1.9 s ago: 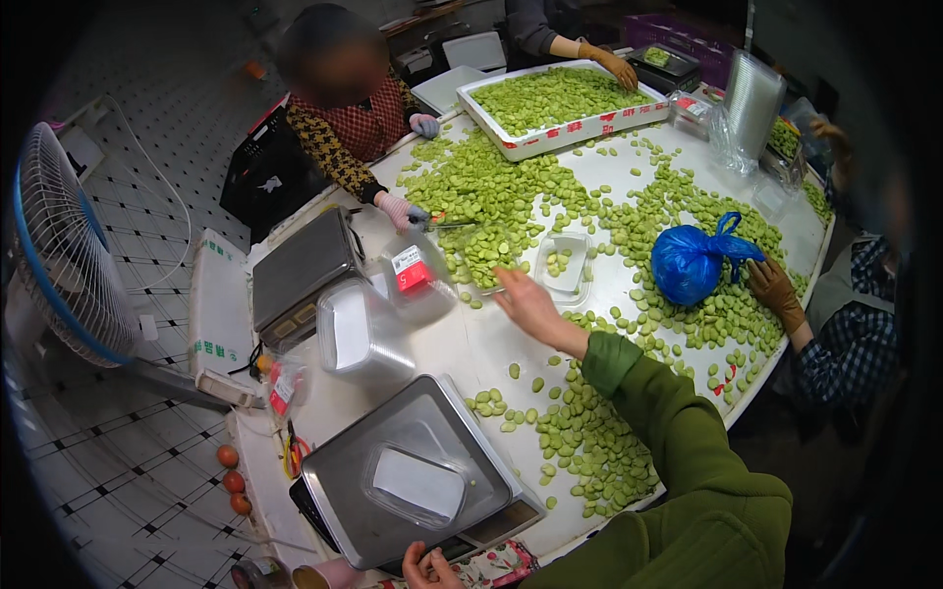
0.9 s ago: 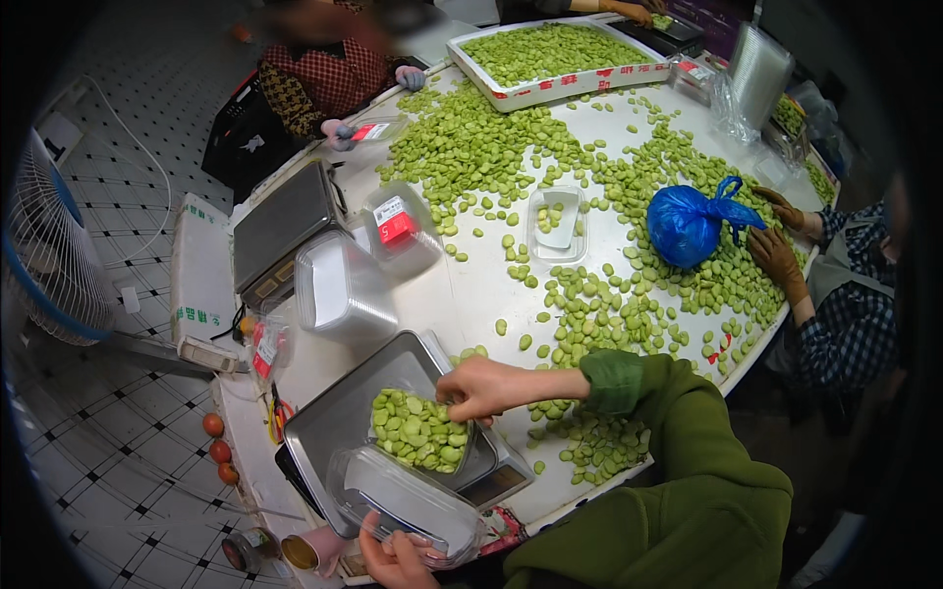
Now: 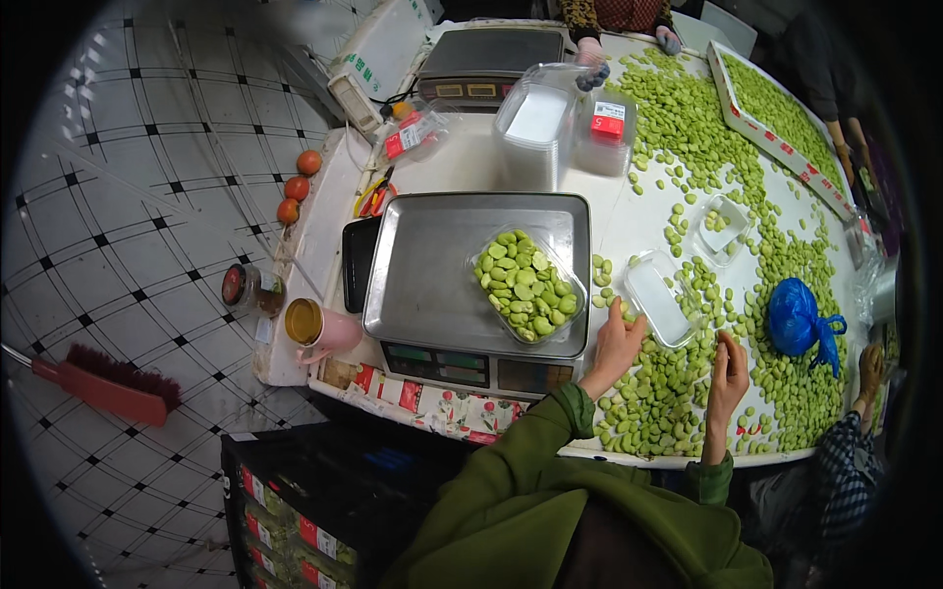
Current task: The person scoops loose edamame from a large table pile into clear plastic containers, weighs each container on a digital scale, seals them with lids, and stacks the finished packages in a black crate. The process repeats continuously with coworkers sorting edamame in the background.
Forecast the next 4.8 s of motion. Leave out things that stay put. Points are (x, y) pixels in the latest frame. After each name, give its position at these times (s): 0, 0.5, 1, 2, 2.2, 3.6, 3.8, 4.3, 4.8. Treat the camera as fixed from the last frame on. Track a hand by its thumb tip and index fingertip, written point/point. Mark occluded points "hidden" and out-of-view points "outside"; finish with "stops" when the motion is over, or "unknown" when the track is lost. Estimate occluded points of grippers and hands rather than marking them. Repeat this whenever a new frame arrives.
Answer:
clear container filled with green beans: (526, 284) (526, 284) (526, 284) (526, 284) (526, 284) (526, 284) (518, 288) (514, 289) (565, 408)
clear lid with red and white label: (607, 121) (607, 121) (607, 121) (607, 121) (607, 121) (522, 279) (518, 277) (511, 279) (573, 411)
left hand: (643, 321)/(625, 304) (570, 428)/(575, 413) (535, 443)/(537, 426) (533, 421)/(533, 411) (523, 414)/(524, 409) (462, 369)/(466, 360) (464, 269)/(455, 248) (461, 253)/(460, 246) (505, 422)/(488, 417)
right hand: (717, 349)/(718, 334) (520, 311)/(502, 279) (510, 270)/(506, 259) (675, 377)/(676, 371) (663, 326)/(662, 315) (580, 326)/(569, 318) (574, 326)/(550, 313) (564, 296)/(561, 275) (624, 384)/(612, 363)

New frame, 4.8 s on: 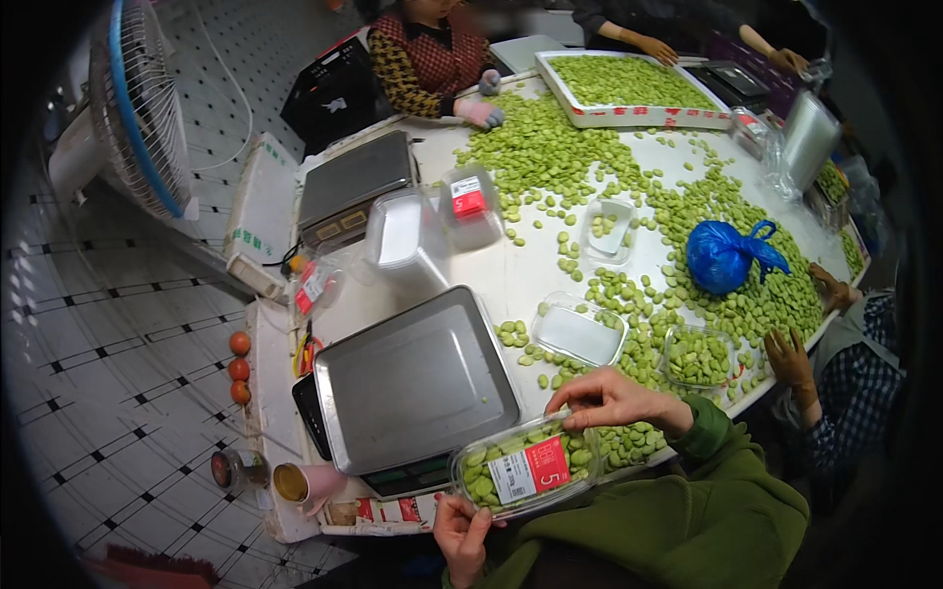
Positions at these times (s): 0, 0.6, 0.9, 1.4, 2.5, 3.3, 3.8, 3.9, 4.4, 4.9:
clear container filled with green beans: (526, 468) (530, 474) (501, 503) outside hidden hidden hidden hidden hidden hidden
clear lid with red and white label: (529, 470) (522, 491) (497, 528) outside hidden hidden hidden hidden hidden hidden
clear container filled with green beans: (697, 358) (697, 358) (697, 358) (697, 358) (697, 358) (655, 365) (437, 406) stops
left hand: (480, 501)/(465, 503) (472, 515)/(459, 507) (449, 587)/(416, 566) outside outside outside (470, 554)/(470, 543) (467, 549)/(467, 539) (485, 533)/(490, 521) (496, 528)/(499, 518)
right hand: (562, 427)/(546, 413) (586, 462)/(568, 426) (538, 470)/(517, 422) (500, 495)/(495, 493) (658, 353)/(659, 338) (701, 352)/(695, 347) (482, 375)/(488, 368) (501, 361)/(504, 357) (487, 236)/(482, 224) (483, 223)/(482, 219)

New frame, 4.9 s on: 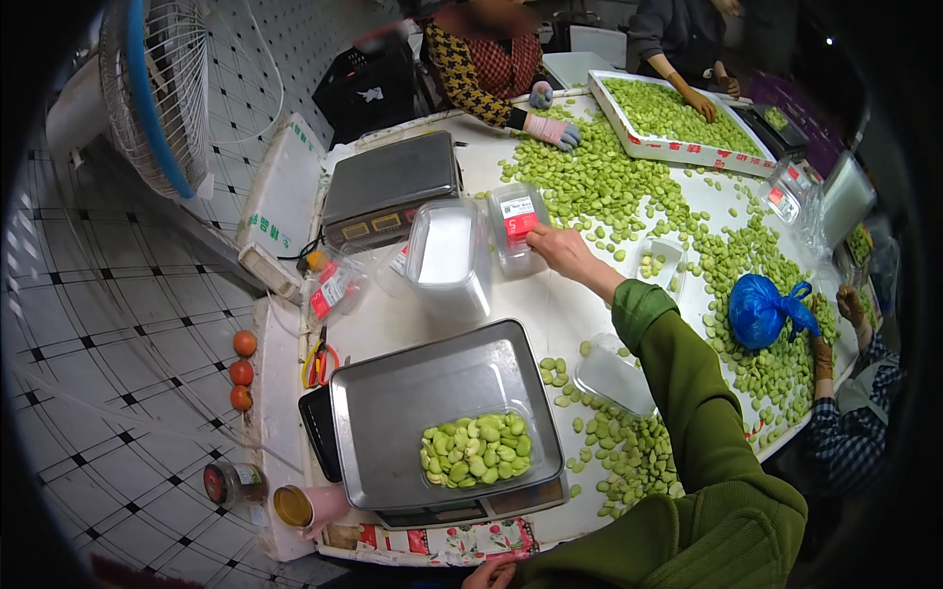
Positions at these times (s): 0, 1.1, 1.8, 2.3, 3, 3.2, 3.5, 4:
clear lid with red and white label: (519, 218) (470, 561) (440, 558) (424, 558) (430, 559) (419, 555) (404, 553) outside
single pale green bean: hidden hidden hidden hidden (484, 448) (521, 451) (560, 439) (497, 428)
left hand: (511, 567)/(514, 556) (413, 565)/(395, 545) (385, 571)/(371, 550) (375, 570)/(362, 548) (379, 571)/(363, 549) (372, 569)/(360, 548) (362, 570)/(351, 548) outside/(338, 577)
right hand: (532, 246)/(532, 241) (551, 485)/(529, 470) (475, 439)/(464, 433) (460, 457)/(449, 442) (493, 446)/(484, 440) (535, 444)/(524, 441) (570, 430)/(558, 430) (509, 426)/(487, 420)

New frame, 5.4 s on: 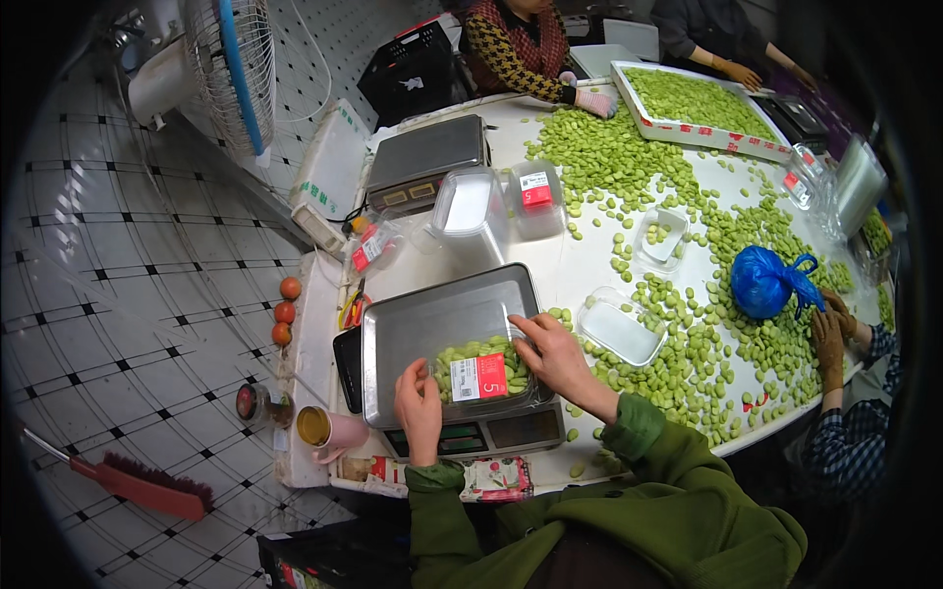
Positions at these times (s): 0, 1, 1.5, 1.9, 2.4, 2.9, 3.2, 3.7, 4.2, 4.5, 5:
clear container filled with green beans: (480, 373) (485, 373) (484, 378) (486, 376) (472, 400) (437, 535) outside outside hidden hidden hidden
clear lid with red and white label: (479, 377) (483, 369) (482, 373) (482, 372) (474, 401) (442, 541) outside outside hidden hidden hidden
left hand: (429, 376)/(422, 361) (439, 351)/(433, 348) (436, 351)/(438, 353) (428, 379)/(429, 380) (438, 452)/(421, 447) (392, 588)/(370, 564) outside outside outside outside (365, 542)/(367, 532)
right hand: (519, 342)/(516, 329) (513, 333)/(524, 334) (514, 334)/(517, 332) (525, 349)/(534, 342) (539, 391)/(532, 343) (500, 478)/(466, 442) (496, 481)/(480, 474) (518, 471)/(505, 464) (519, 482)/(504, 473) (519, 418)/(510, 414) (476, 235)/(479, 233)

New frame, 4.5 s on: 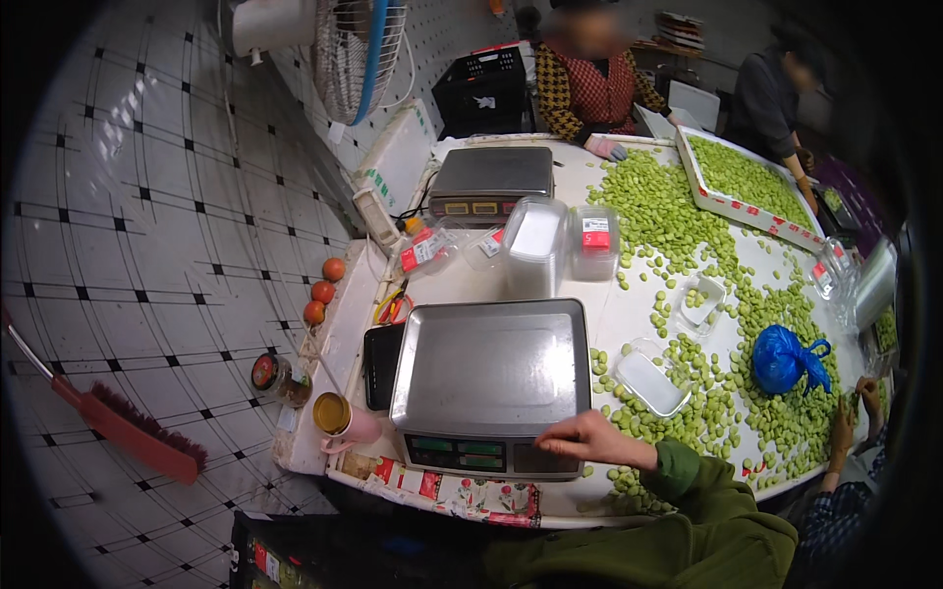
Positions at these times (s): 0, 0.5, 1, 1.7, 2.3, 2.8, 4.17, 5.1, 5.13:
clear plastic container with white pad: (650, 380) hidden hidden (644, 377) (621, 314) stops
clear plastic container with white pad: (535, 231) (536, 231) (495, 310) (497, 365) stops
double handful of green beans: hidden hidden hidden hidden hidden (660, 434) (657, 410) (655, 470) (654, 471)
left hand: outside (360, 542)/(362, 533) (371, 538)/(375, 528) (361, 539)/(364, 529) (490, 523)/(499, 514) (590, 513)/(597, 483) (640, 398)/(643, 377) (654, 442)/(662, 435) (653, 443)/(662, 436)
right hand: (548, 445)/(538, 439) (534, 264)/(537, 262) (530, 346)/(526, 341) (658, 392)/(670, 369) (681, 397)/(682, 382) (651, 512)/(692, 472) (675, 376)/(677, 368) (669, 449)/(667, 437) (671, 451)/(666, 440)

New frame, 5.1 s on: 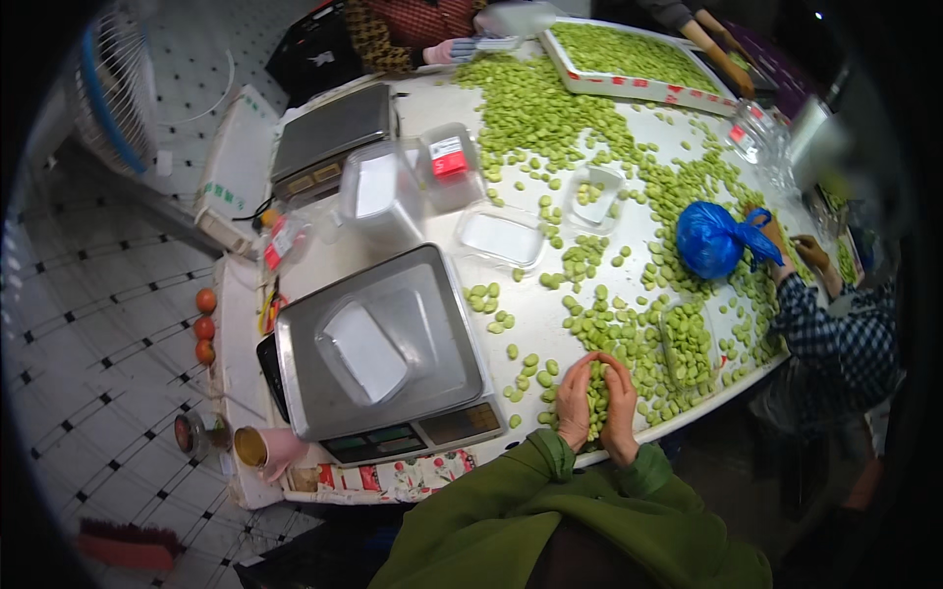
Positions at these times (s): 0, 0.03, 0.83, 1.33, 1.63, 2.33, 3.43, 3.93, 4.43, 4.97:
double handful of green beans: (597, 395) (596, 395) (369, 340) (361, 345) (373, 350) stops
small handful of green beans: hidden hidden hidden hidden (575, 419) (572, 426) (511, 356) (352, 339) (462, 291) (575, 348)
left hand: (584, 367)/(593, 354) (583, 369)/(593, 356) (324, 323)/(340, 301) (333, 334)/(338, 313) (351, 325)/(353, 309) (526, 454)/(516, 434) (555, 406)/(557, 394) (553, 417)/(551, 398) (556, 424)/(557, 415) (557, 436)/(564, 428)
right hand: (604, 370)/(599, 356) (607, 371)/(599, 359) (361, 297)/(347, 292) (349, 347)/(335, 318) (547, 279)/(539, 273) (566, 456)/(558, 416) (499, 326)/(495, 318) (347, 338)/(349, 326) (441, 244)/(435, 257) (567, 350)/(560, 339)

